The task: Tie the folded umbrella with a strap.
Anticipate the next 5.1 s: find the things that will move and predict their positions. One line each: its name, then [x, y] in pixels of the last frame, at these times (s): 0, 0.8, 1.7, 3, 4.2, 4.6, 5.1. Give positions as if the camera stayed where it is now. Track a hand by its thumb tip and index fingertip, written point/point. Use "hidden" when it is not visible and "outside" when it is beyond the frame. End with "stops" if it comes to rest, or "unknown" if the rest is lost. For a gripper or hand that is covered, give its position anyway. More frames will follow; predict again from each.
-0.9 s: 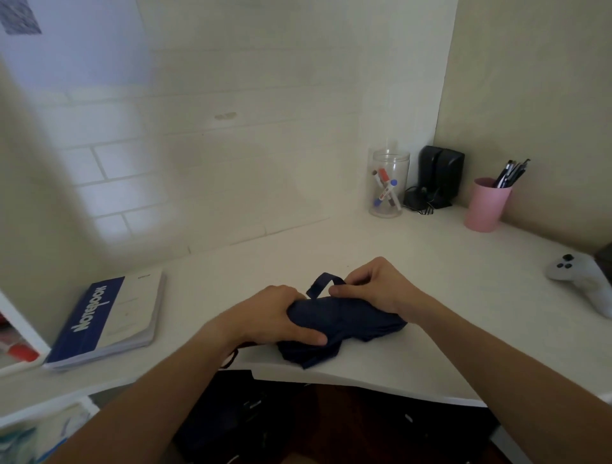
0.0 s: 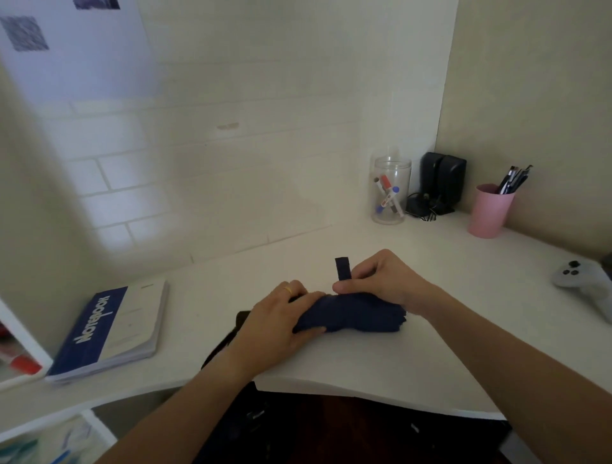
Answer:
navy blue folded umbrella: [330, 314] [334, 311] [340, 324] [346, 316] [346, 247] [356, 248] [389, 271]
left hand: [322, 323]/[324, 295] [338, 319]/[316, 304] [348, 335]/[336, 315] [338, 337]/[342, 306] [316, 205]/[332, 213] [330, 207]/[339, 212] [344, 246]/[342, 253]
right hand: [333, 285]/[344, 293] [350, 298]/[351, 292] [376, 343]/[371, 339] [383, 334]/[367, 304] [400, 255]/[390, 258] [376, 280]/[365, 235] [456, 285]/[447, 274]

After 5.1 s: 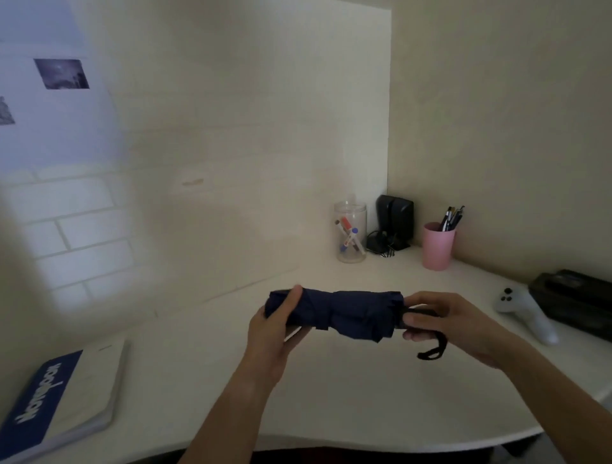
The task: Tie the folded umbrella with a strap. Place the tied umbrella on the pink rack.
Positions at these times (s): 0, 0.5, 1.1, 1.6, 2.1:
navy blue folded umbrella: [346, 313] [374, 340] [535, 338] outside outside
left hand: [303, 292]/[303, 298] [319, 357]/[313, 321] [438, 318]/[415, 304] outside outside
right hand: [405, 321]/[397, 311] [426, 344]/[423, 326] outside outside outside

